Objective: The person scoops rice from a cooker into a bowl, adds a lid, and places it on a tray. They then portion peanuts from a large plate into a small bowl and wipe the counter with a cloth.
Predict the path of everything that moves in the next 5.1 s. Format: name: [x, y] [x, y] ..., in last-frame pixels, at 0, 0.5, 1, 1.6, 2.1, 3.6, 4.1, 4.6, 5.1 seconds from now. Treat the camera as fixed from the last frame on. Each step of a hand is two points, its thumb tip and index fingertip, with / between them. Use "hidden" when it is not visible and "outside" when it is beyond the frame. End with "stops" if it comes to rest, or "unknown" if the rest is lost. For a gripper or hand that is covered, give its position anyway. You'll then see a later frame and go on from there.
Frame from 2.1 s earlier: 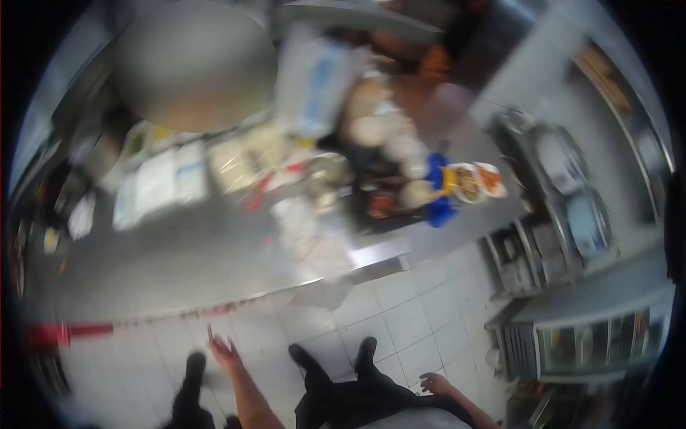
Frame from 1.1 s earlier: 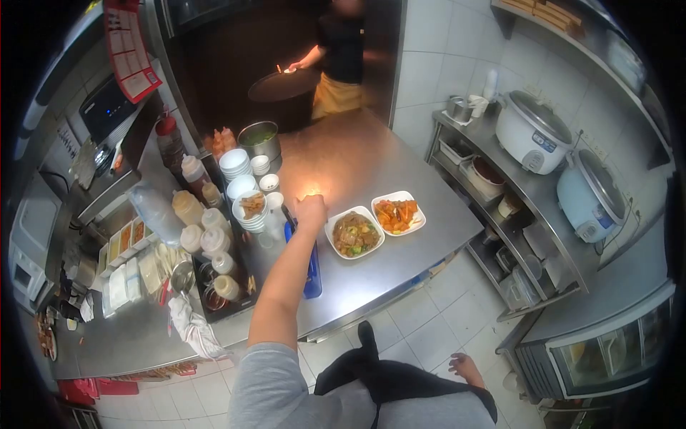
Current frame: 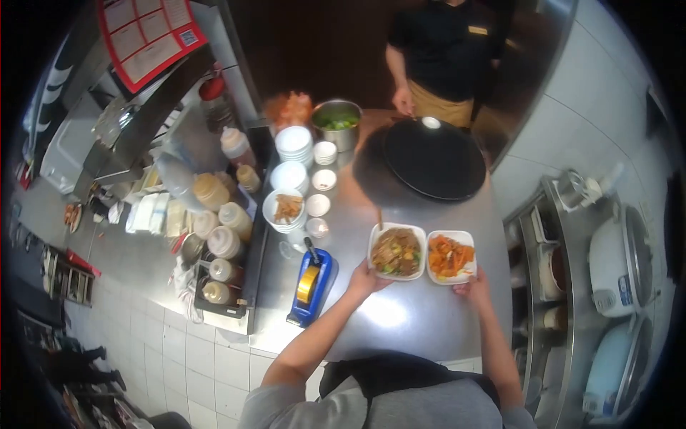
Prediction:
white square dish of stir-fried meat: [398, 252] [456, 155] stops
white square dish of orange food: [451, 257] [453, 232] stops
white rice bowl: [293, 140] [294, 139] [293, 135] [380, 228] [519, 342] [604, 305] [570, 248] [572, 215] [573, 196]
steel rice cooker lid: [637, 255] [637, 255] [637, 255] [637, 255] [637, 255] [637, 255] [637, 255] [637, 255] [660, 270]
translucent white rice paddle: hidden hidden hidden hidden hidden [626, 196] [591, 178] [642, 197] hidden
left hand: [376, 265]/[375, 257] [309, 159]/[297, 141] [305, 144]/[295, 143] [376, 235]/[378, 231] [514, 364]/[526, 360] [601, 286]/[610, 295] [565, 225]/[569, 237] [581, 232]/[569, 194] [577, 210]/[574, 188]
right hand: [470, 272]/[470, 263] [489, 293]/[488, 287] [486, 302]/[483, 300] [439, 276]/[404, 280] [516, 357]/[517, 332] [636, 284]/[634, 281] [591, 187]/[589, 187] [644, 214]/[645, 213] unknown

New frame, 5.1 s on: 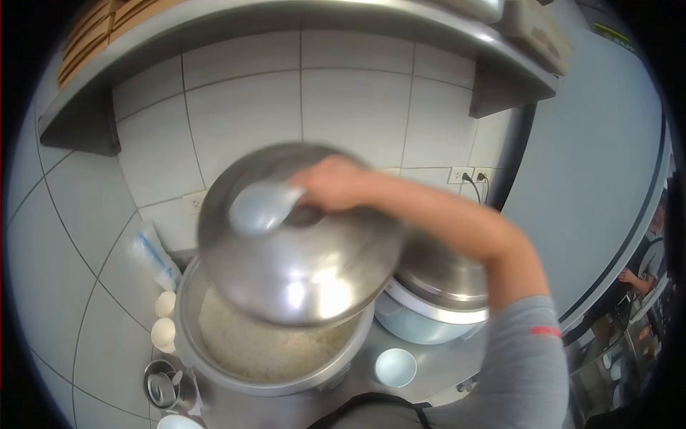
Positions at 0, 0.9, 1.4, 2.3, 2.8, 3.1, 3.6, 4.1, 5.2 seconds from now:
white rice bowl: [180, 424] [180, 427] [185, 425] [197, 384] [216, 337] [226, 311] [189, 302] [199, 320] [215, 312]
steel rice cooker lid: [300, 234] [426, 228] [429, 223] stops
translucent white rice paddle: [268, 206] [398, 182] [221, 257] [297, 317] [313, 319] [235, 276] [242, 257] [282, 301] [208, 302]
left hand: outside outside/[159, 405] outside/[166, 406] [148, 385]/[170, 358] [181, 314]/[209, 311] [197, 297]/[223, 291] [161, 296]/[186, 281] [167, 313]/[197, 297] [181, 301]/[206, 287]
right hand: [303, 204]/[299, 191] [415, 188]/[410, 172] [231, 248]/[223, 248] [310, 315]/[289, 327] [330, 304]/[311, 311] [274, 271]/[249, 270] [253, 250]/[253, 248] [298, 305]/[295, 304] [255, 299]/[225, 289]

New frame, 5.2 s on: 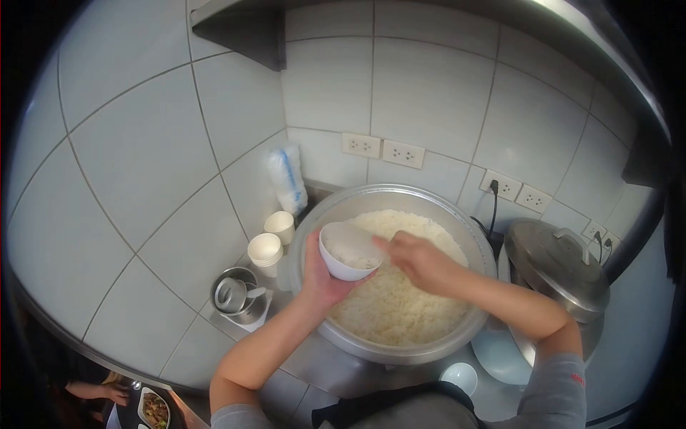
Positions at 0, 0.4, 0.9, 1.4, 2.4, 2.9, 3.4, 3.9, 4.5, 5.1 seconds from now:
white rice bowl: [349, 253] [319, 235] [312, 245] [352, 285] [360, 275] [343, 284] [299, 346] outside outside outside
translucent white rice paddle: [359, 242] [339, 212] [390, 263] [435, 309] [367, 266] [360, 275] [336, 301] outside [446, 379] [476, 410]
left hand: [319, 228]/[351, 226] [280, 222]/[313, 207] [264, 231]/[313, 213] [298, 252]/[345, 244] [314, 243]/[350, 234] [281, 270]/[319, 239] [245, 337]/[274, 290] outside outside [389, 413]/[408, 408]
right hand: [400, 259]/[378, 236] [379, 237]/[362, 212] [386, 280]/[387, 280] [436, 313]/[441, 311] [411, 291]/[387, 268] [407, 294]/[386, 263] [382, 351]/[357, 320] outside [459, 398]/[461, 392] [479, 412]/[476, 404]

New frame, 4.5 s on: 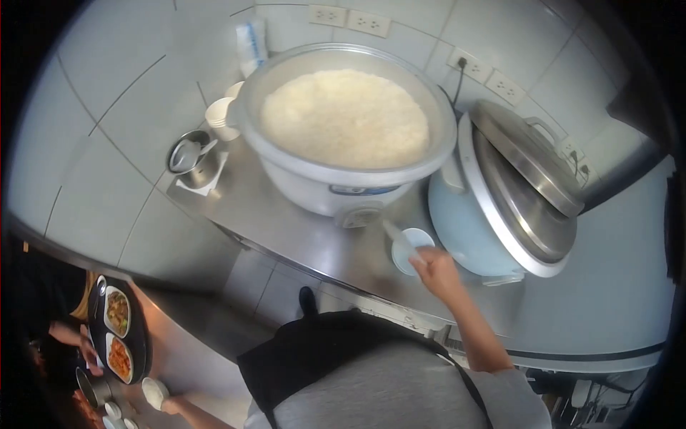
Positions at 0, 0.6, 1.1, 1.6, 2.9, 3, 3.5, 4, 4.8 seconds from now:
white rice bowl: [156, 394] [99, 356] stops
white rice bowl: [412, 250] [419, 249] [300, 264] [226, 226] [247, 62] [224, 66] [235, 76] [274, 73] [288, 88]
translucent white rice paddle: [397, 236] [431, 280] [379, 92] [363, 90] [326, 44] [315, 60] [319, 85] [380, 123] [293, 67]
left hand: [158, 388]/[160, 381] [325, 258]/[350, 260] [262, 230]/[300, 225] [193, 208]/[227, 187] [213, 44]/[251, 37] [191, 51]/[228, 42] [197, 58]/[239, 47] [232, 48]/[280, 40] [255, 63]/[291, 58]
right hand: [412, 262]/[414, 255] [435, 285]/[431, 271] [410, 106]/[411, 100] [377, 97]/[381, 99] [345, 39]/[338, 38] [328, 55]/[326, 55] [330, 87]/[331, 85] [380, 137]/[381, 137] [341, 74]/[322, 65]

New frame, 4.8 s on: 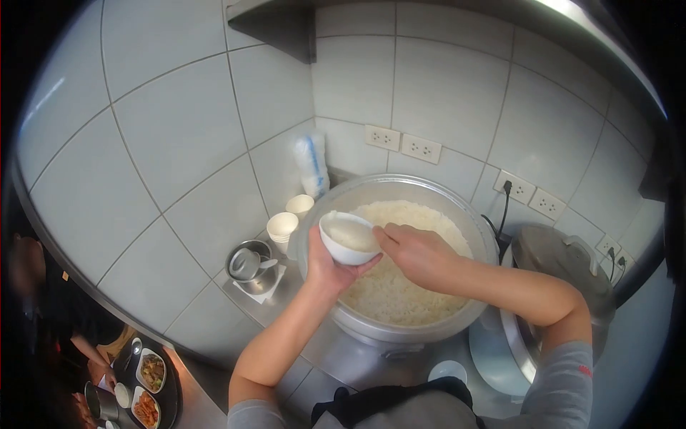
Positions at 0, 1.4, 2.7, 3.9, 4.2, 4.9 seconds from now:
white rice bowl: [349, 238] [345, 264] [394, 252] [376, 220] [372, 210] [301, 339]
translucent white rice paddle: [356, 233] [426, 265] [389, 230] [370, 201] [369, 197] [315, 251]
left hand: [320, 219]/[353, 214] [295, 234]/[340, 227] [350, 222]/[379, 222] [312, 200]/[346, 183] [311, 197]/[339, 176] [257, 254]/[320, 238]
right hand: [398, 245]/[382, 232] [429, 268]/[428, 268] [435, 252]/[408, 227] [413, 231]/[397, 199] [401, 234]/[393, 198] [388, 283]/[348, 264]

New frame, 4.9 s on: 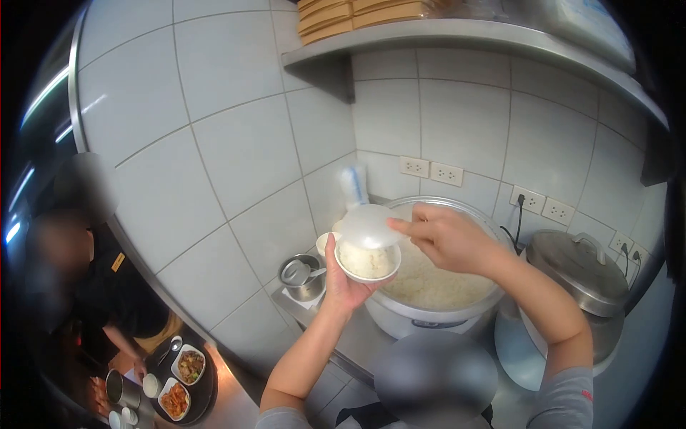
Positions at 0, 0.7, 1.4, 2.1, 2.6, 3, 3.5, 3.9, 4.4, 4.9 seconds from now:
white rice bowl: [368, 257] [236, 383] outside hidden hidden hidden hidden [213, 306] [213, 306] hidden
white rice bowl: hidden [469, 377] [469, 377] [408, 385] [325, 347] [362, 350] [346, 342] [390, 268] [405, 244] [375, 237]
translucent white rice paddle: [371, 226] [274, 338] [449, 348] [417, 404] [473, 231] [481, 247] [483, 268] [470, 277] [438, 197] [464, 235]
left hand: [328, 235]/[371, 229] [237, 363]/[259, 348] outside [395, 367]/[410, 367] [299, 328]/[331, 322] [339, 319]/[363, 314] [327, 301]/[356, 302] [367, 228]/[390, 235] [384, 218]/[407, 220] [357, 213]/[383, 213]
right hand: [418, 248]/[392, 235] [312, 352]/[302, 346] [455, 368]/[456, 364] [437, 401]/[425, 387] [488, 228]/[487, 226] [493, 247]/[493, 248] [491, 266]/[492, 268] [474, 272]/[480, 271] [465, 201]/[452, 194] [469, 236]/[471, 237]

